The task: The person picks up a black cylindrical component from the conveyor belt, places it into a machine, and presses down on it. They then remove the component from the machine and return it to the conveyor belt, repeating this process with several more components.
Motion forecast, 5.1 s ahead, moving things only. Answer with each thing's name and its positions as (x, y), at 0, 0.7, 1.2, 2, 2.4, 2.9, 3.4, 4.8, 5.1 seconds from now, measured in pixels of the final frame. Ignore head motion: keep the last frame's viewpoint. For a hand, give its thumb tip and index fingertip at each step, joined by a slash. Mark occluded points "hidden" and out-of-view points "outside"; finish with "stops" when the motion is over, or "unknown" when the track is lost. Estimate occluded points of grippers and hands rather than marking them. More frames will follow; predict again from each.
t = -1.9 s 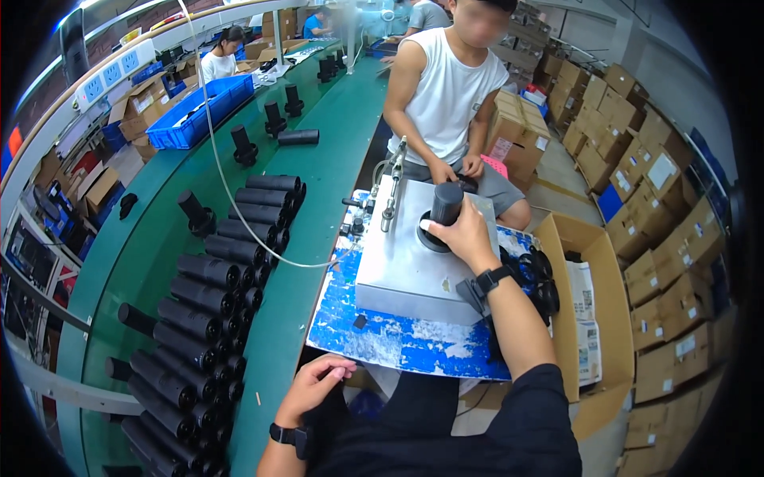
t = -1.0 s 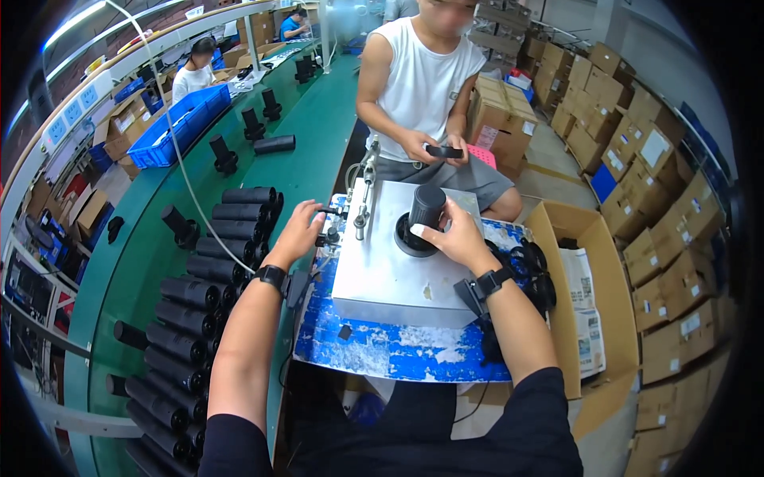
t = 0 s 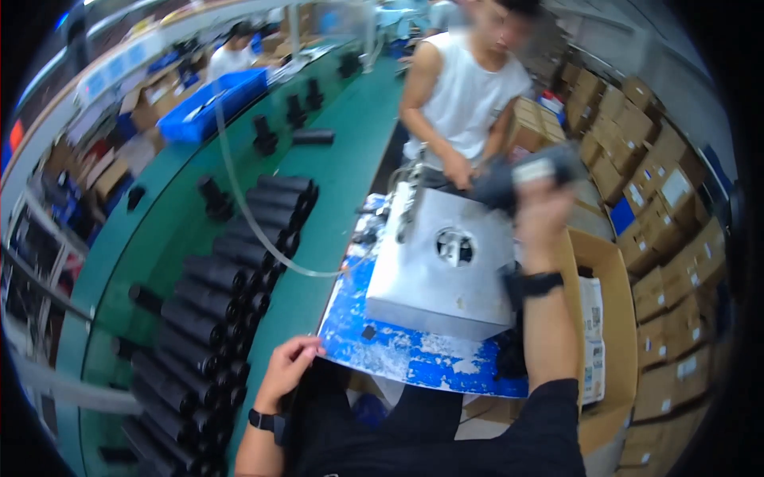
black cylindrical housing: (525, 176) (182, 242) (191, 223) stops
black cylindrical housing: (146, 298) (146, 298) (144, 296) (414, 379) (463, 381) (466, 373) (469, 368) (470, 228) (468, 229)
left hand: (311, 343)/(319, 339) (313, 363)/(320, 352) (309, 357)/(318, 348) (297, 368)/(302, 359) (354, 338)/(359, 332) (351, 366)/(356, 360) (353, 365)/(358, 358) (340, 277)/(347, 273) (368, 209)/(365, 204)
right hand: (529, 177)/(543, 169) (168, 247)/(169, 222) (150, 291)/(144, 268) (405, 393)/(409, 366) (464, 386)/(464, 370) (475, 380)/(463, 359) (494, 367)/(473, 345) (459, 243)/(473, 219) (454, 241)/(471, 219)

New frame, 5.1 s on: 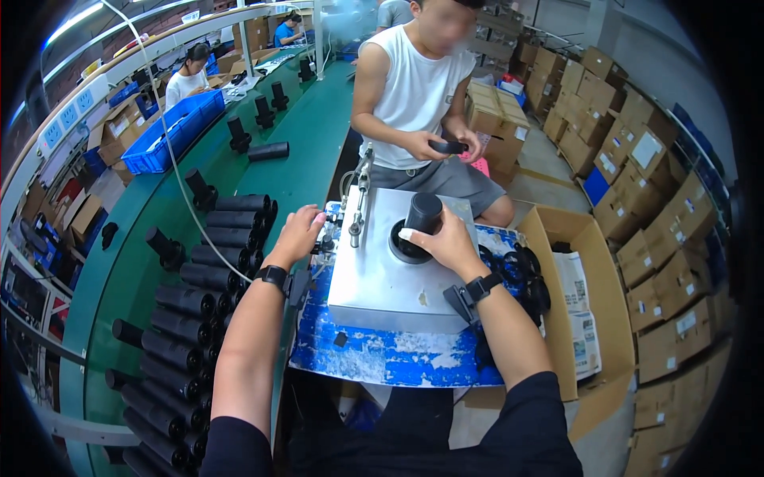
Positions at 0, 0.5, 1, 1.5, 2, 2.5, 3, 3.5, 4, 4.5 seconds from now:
black cylindrical housing: (421, 221) (425, 222) (219, 131) (167, 272) (166, 247) stops
black cylindrical housing: (129, 333) (129, 333) (129, 333) (129, 333) (140, 315) (276, 336) (391, 398) (365, 402) stops
left hand: (321, 217)/(319, 212) (309, 226)/(309, 215) (272, 383)/(277, 373) (297, 377)/(304, 366) (296, 373)/(304, 363) (278, 381)/(285, 370) (371, 419)/(366, 398) (353, 427)/(344, 406) stops
right hand: (408, 236)/(424, 210) (412, 234)/(427, 214) (149, 152)/(173, 90) (148, 281)/(145, 258) (133, 314)/(127, 293) (274, 366)/(264, 313) (389, 400)/(385, 387) (366, 408)/(360, 395) stops

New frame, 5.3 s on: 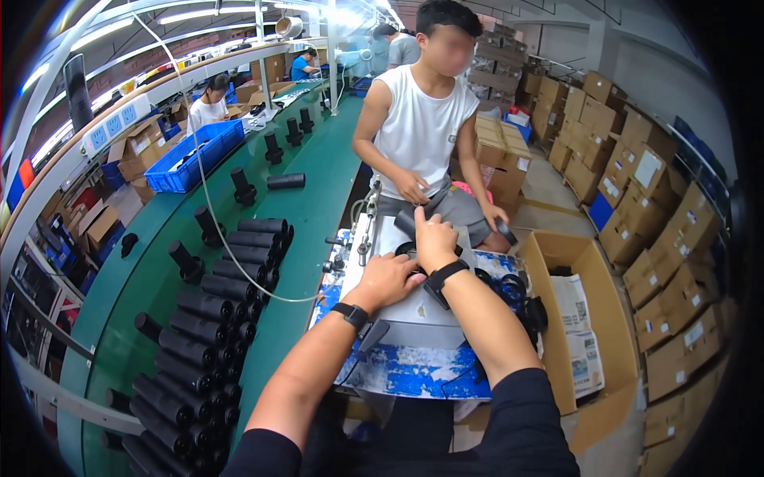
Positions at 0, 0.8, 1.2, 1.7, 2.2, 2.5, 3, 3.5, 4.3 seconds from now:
black cylindrical housing: (414, 228) (444, 204) (432, 226) (419, 240) stops
left hand: (421, 275)/(414, 268) (396, 283)/(401, 266) (314, 292)/(316, 282) (320, 276)/(320, 269) (329, 247)/(328, 239) (334, 247)/(332, 239) (334, 249)/(332, 241) (330, 248)/(327, 240) (336, 246)/(332, 239)
right hand: (421, 242)/(426, 211) (431, 194)/(451, 189) (425, 225)/(442, 214) (408, 251)/(429, 230) (408, 253)/(426, 230) (412, 260)/(424, 238) stops

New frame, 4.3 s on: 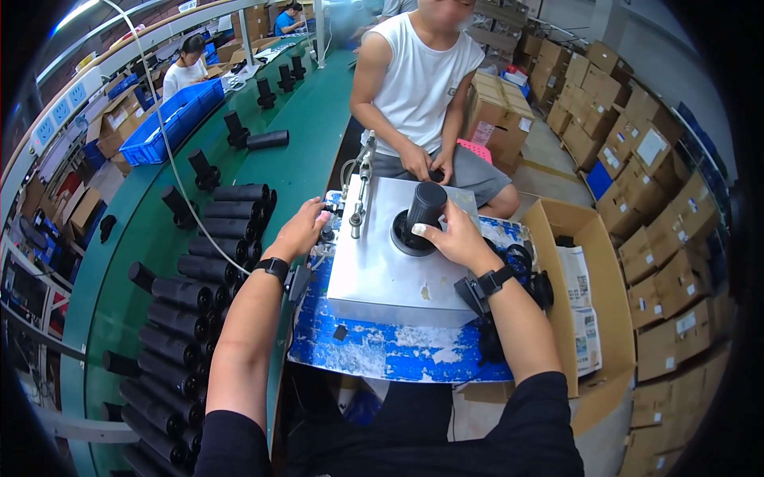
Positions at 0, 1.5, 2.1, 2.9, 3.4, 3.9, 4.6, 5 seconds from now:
black cylindrical housing: (425, 211) (430, 210) (159, 387) (87, 299) (94, 311) stops
black cylindrical housing: (143, 277) (143, 277) (143, 277) (143, 277) (143, 277) (121, 205) (197, 232) (205, 225)
left hand: (326, 214)/(322, 204) (295, 306)/(296, 288) (280, 395)/(284, 382) (293, 387)/(299, 374) stops
right hand: (416, 230)/(427, 202) (416, 218)/(429, 196) (204, 397)/(169, 376) (107, 288)/(107, 254) (138, 249)/(141, 223) (151, 194)/(143, 174) (187, 220)/(190, 201) (130, 320)/(111, 294)

